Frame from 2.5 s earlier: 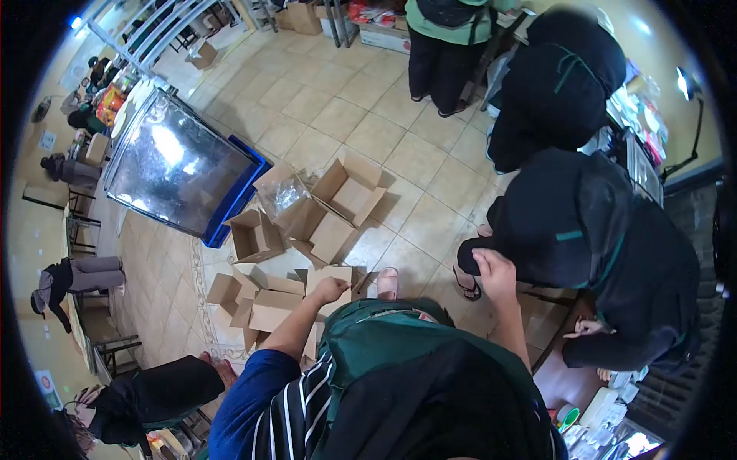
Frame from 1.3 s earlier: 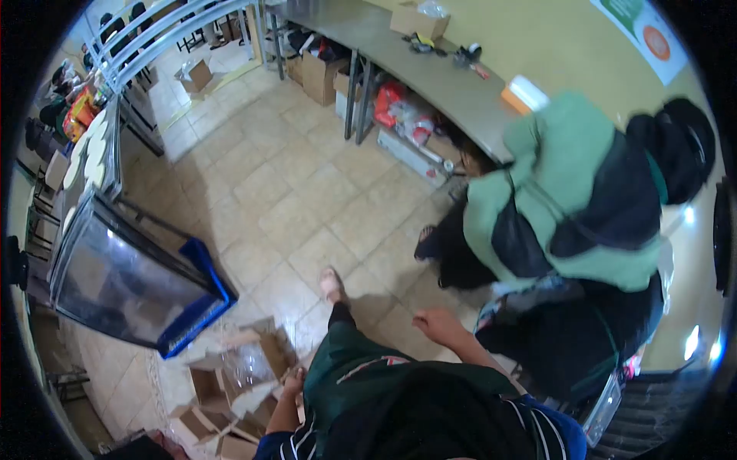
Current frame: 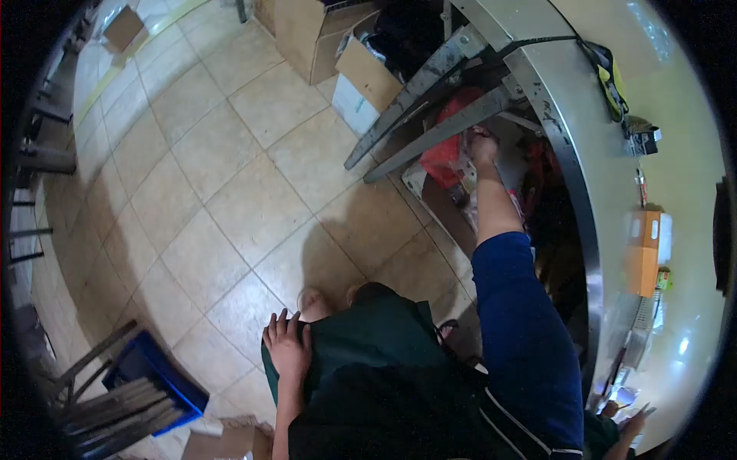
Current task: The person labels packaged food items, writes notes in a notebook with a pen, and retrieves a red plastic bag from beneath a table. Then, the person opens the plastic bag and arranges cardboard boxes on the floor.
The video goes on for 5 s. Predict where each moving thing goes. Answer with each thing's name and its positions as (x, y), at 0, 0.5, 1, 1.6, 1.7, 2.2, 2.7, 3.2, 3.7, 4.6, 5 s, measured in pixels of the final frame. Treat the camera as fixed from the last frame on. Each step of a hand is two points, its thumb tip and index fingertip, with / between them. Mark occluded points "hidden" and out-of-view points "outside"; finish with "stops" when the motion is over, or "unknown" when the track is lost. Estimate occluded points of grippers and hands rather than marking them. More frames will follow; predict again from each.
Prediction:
clear pack of red bags: (451, 140) (449, 140) (449, 140) (448, 139) (447, 138) (442, 140) (447, 140) (457, 150) (463, 169) (456, 172) (451, 151)
left hand: (306, 328)/(296, 315) (275, 270)/(265, 263) (282, 267)/(274, 259) (279, 261)/(271, 255) unknown
right hand: (472, 132)/(471, 127) (464, 120)/(475, 114) (472, 108)/(478, 103) (452, 124)/(452, 122) (453, 126)/(452, 123) (451, 122)/(447, 119) (490, 130)/(485, 127) (491, 138)/(484, 136) unknown

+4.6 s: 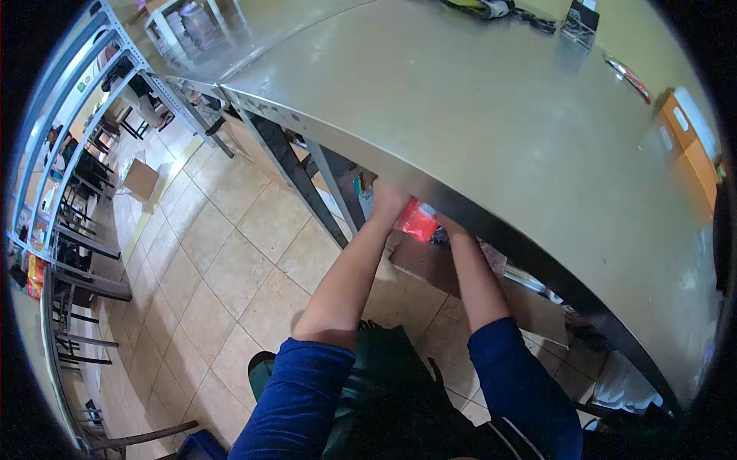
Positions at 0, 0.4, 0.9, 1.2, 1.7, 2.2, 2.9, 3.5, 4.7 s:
red plastic bag: hidden hidden hidden hidden (409, 221) (422, 202) (264, 338) (229, 375) (230, 348)
clear pack of red bags: (418, 219) (414, 200) (420, 210) (417, 209) (406, 191) (388, 197) stops
left hand: (413, 178)/(410, 170) (398, 182)/(390, 181) (416, 182)/(411, 175) (413, 179)/(408, 179) (420, 189)/(410, 193) (421, 194)/(413, 177) (256, 366)/(259, 349) (205, 354)/(218, 340) (220, 309)/(230, 323)

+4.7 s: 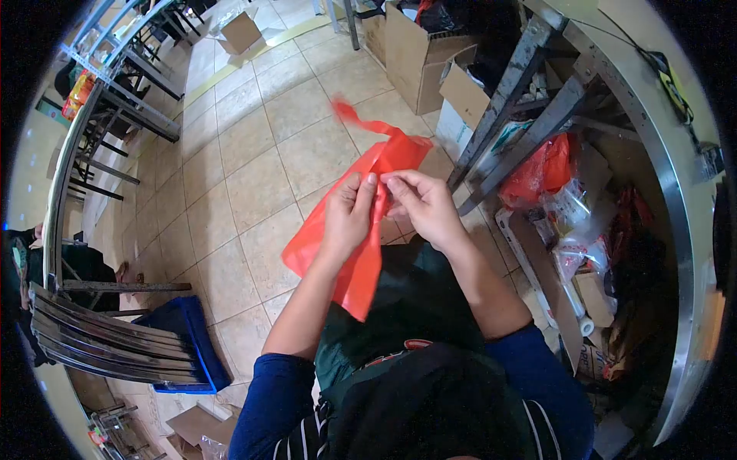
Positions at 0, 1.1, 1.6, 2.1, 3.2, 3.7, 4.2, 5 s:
red plastic bag: (357, 224) (384, 197) (402, 210) (401, 223) (399, 197) (385, 187) (284, 122) hidden
left hand: (370, 177)/(368, 197) (397, 196)/(397, 212) (395, 201)/(402, 215) (396, 206)/(395, 220) (361, 193)/(360, 194) (352, 191)/(360, 180) (274, 146)/(280, 118) (61, 370)/(63, 367)
right hand: (389, 180)/(382, 181) (396, 183)/(393, 185) (401, 190)/(396, 191) (414, 201)/(414, 200) (484, 186)/(485, 188) (451, 213)/(450, 211) (274, 129)/(300, 84) unknown

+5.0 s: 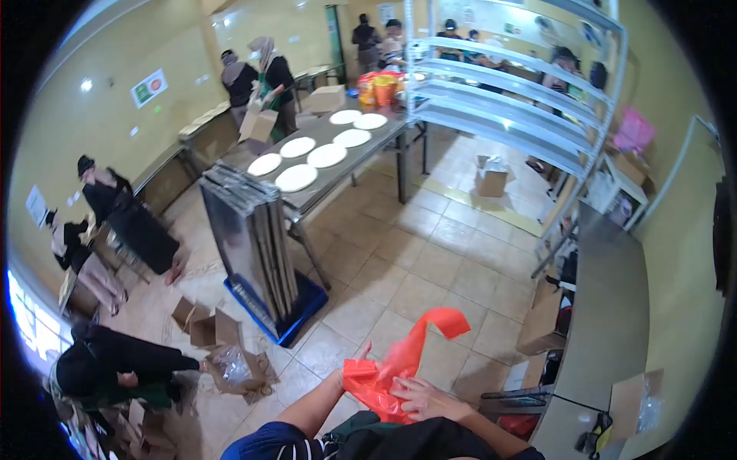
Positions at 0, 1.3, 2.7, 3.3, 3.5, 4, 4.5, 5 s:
red plastic bag: (391, 370) (220, 372) (116, 419) (110, 420) (105, 417) (101, 427) (100, 423) (79, 400)
left hand: (362, 340)/(382, 352) (213, 372)/(216, 373) (112, 425)/(116, 425) (107, 419)/(110, 421) (103, 412)/(108, 416) (97, 424)/(99, 425) (115, 457)/outside (85, 417)/(81, 414)
right hand: (408, 416)/(406, 409) (212, 364)/(213, 361) (116, 426)/(117, 424) (105, 407)/(107, 407) (106, 417)/(107, 416) (98, 421)/(100, 421) (87, 388)/(87, 386) (67, 373)/(66, 374)

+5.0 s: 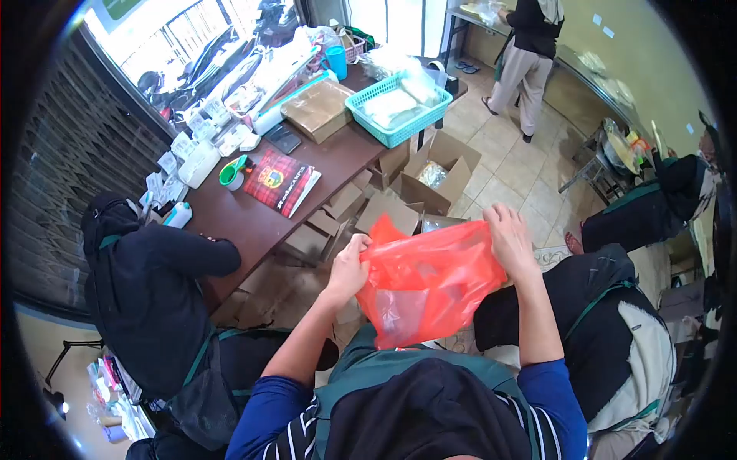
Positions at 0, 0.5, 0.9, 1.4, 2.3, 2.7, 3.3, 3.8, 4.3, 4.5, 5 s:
red plastic bag: (426, 282) (383, 215) (350, 234) (339, 228) (329, 232) (331, 234) (327, 235) stops
small cardboard box with clear plastic inside: (440, 224) (440, 224) (440, 224) (440, 224) (418, 215) (434, 223) (433, 260) (471, 364) (442, 270) stops
empty cardboard box with taped flap: (388, 212) (388, 212) (388, 212) (388, 212) (388, 212) (388, 212) (388, 212) (388, 212) (388, 212) (377, 222) (375, 210)
left hand: (366, 259)/(368, 242) (369, 223)/(381, 225) (313, 231)/(315, 227) (306, 236)/(311, 232) (306, 236)/(313, 230) (305, 236)/(312, 230) (304, 240)/(305, 232) (299, 242)/(295, 235) (304, 238)/(303, 232) stops
right hand: (494, 225)/(490, 218) (423, 224)/(422, 231) (369, 259)/(371, 266) (397, 236)/(400, 240) (402, 231)/(400, 237) (428, 256)/(436, 246) (430, 319)/(426, 310) (443, 411)/(443, 402) (406, 266)/(418, 267) (392, 230)/(398, 235) (370, 229)/(370, 228)

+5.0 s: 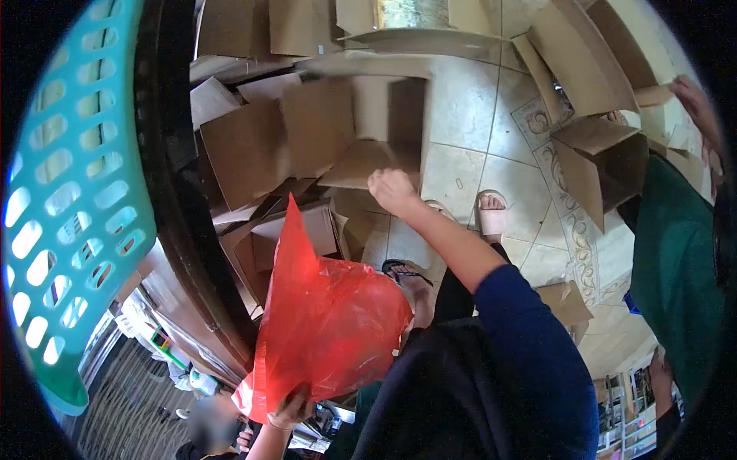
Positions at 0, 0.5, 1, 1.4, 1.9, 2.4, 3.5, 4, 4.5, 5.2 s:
red plastic bag: (326, 322) (326, 325) (318, 323) (324, 322) (330, 326) (321, 340) (329, 332) (327, 325) (321, 337) (314, 349)
empty open cardboard box: (601, 167) (601, 167) (610, 164) (547, 198) (341, 133) (368, 145) (323, 134) (323, 134) (323, 134) hidden
large open cardboard box: (593, 58) (593, 58) (593, 58) (593, 58) (593, 58) (593, 58) (593, 58) (581, 37) (565, 113) (402, 185)
small open cardboard box: hidden hidden (692, 171) (692, 171) (692, 171) (692, 171) (564, 187) (482, 176) (482, 176) hidden
right hand: (377, 186)/(376, 181) (381, 149)/(375, 130) (586, 195)/(602, 183) (552, 244)/(554, 246) (288, 157)/(300, 163) (245, 193)/(263, 141) (524, 48)/(580, 32) (610, 91)/(618, 91) (687, 235)/(688, 197) (504, 260)/(503, 228)

